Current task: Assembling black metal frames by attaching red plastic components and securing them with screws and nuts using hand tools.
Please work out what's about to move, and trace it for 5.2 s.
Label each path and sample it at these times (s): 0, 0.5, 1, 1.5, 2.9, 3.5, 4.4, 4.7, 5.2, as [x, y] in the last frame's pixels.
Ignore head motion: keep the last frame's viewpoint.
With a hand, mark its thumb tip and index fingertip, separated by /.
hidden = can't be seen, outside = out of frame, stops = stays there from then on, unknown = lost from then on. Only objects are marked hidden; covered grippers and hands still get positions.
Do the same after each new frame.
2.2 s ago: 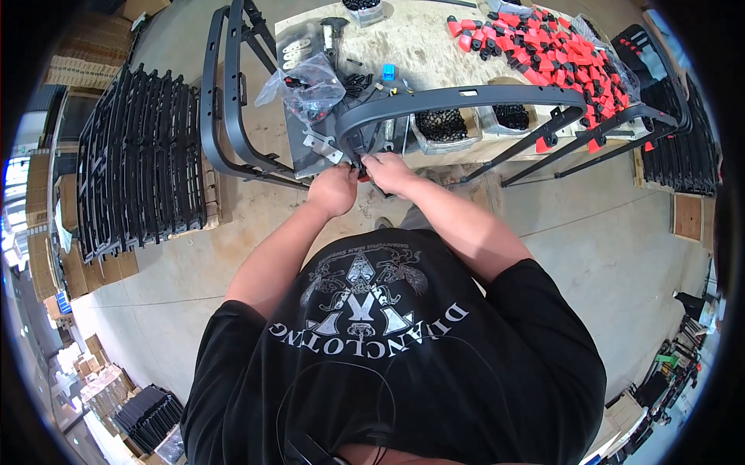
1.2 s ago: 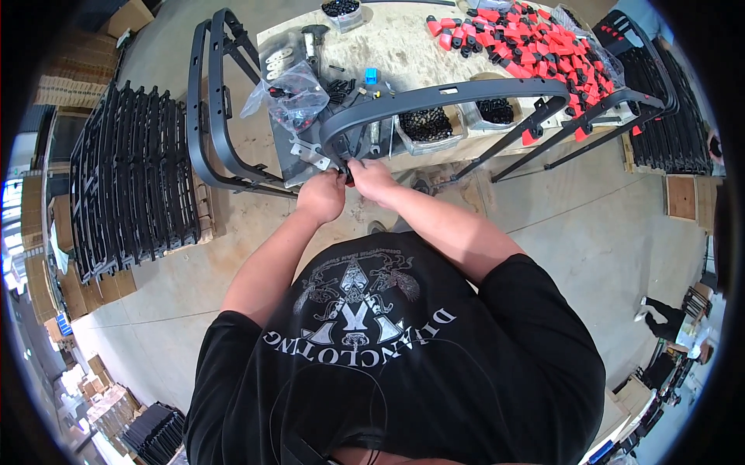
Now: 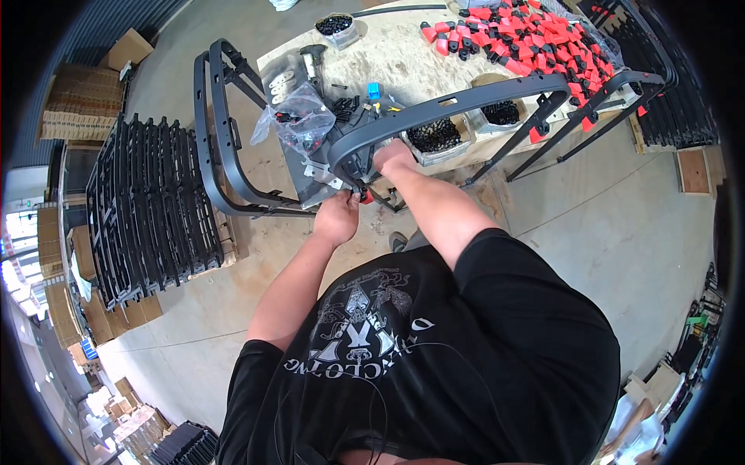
yellow and black T-handle hex key: [384, 110] [393, 181] [366, 194] [331, 205] stops
metal ratchet wrench: hidden [423, 203] [413, 203] [404, 193] [385, 193] [388, 217] [390, 210] [390, 212] [385, 189]
left hand: [361, 193]/[354, 199] [384, 201]/[383, 192] [366, 203]/[361, 188] [337, 195]/[335, 198] [345, 191]/[345, 191] [352, 188]/[346, 192] stops
right hand: [385, 158]/[392, 155] [438, 229]/[440, 229] [411, 216]/[414, 212] [403, 203]/[409, 199] [385, 207]/[391, 194] [374, 205]/[374, 210] [375, 203]/[379, 208] [376, 205]/[380, 211] [387, 210]/[393, 201]

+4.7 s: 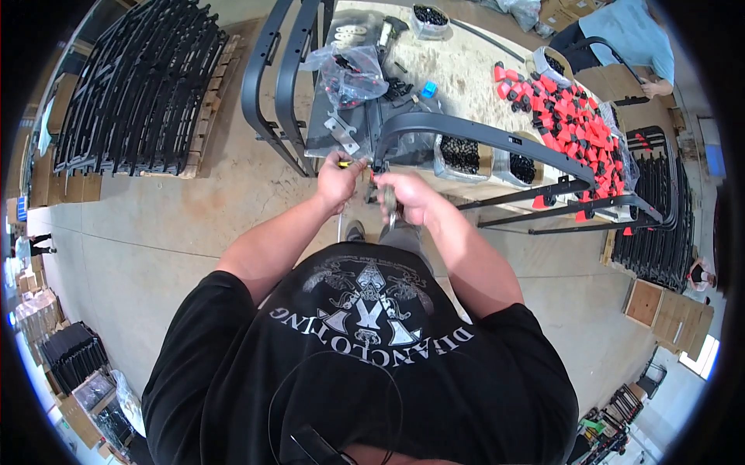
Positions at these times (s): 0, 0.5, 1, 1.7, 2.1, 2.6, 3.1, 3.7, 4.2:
metal ratchet wrench: [389, 200] [391, 177] [385, 211] [385, 185] [387, 186] [381, 201] [383, 194] [388, 192] [414, 184]
left hand: [363, 161]/[352, 164] [363, 163]/[352, 163] [363, 163]/[354, 165] [364, 162]/[353, 163] [362, 160]/[352, 162] [363, 160]/[352, 162] [362, 159]/[351, 161] [363, 196]/[354, 201] [364, 172]/[357, 179]
right hand: [374, 187]/[375, 194] [380, 196]/[387, 191] [377, 199]/[380, 202] [378, 198]/[387, 193] [379, 196]/[384, 195] [375, 200]/[386, 193] [377, 202]/[390, 187] [381, 204]/[395, 190] [400, 193]/[404, 189]

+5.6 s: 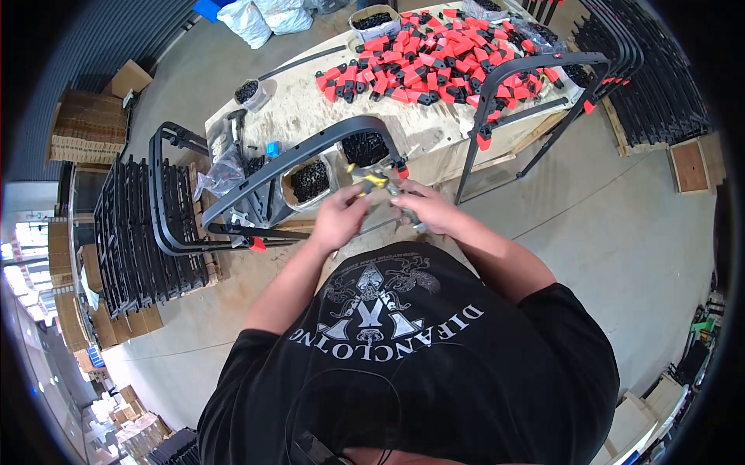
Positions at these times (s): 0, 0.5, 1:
yellow and black T-handle hex key: [370, 181] [408, 168] [425, 152]
metal ratchet wrench: [404, 205] [374, 168] [383, 194]
left hand: [367, 201]/[369, 201] [390, 180]/[387, 174] [394, 183]/[384, 170]
right hand: [395, 198]/[388, 197] [400, 179]/[386, 172] [425, 147]/[426, 150]

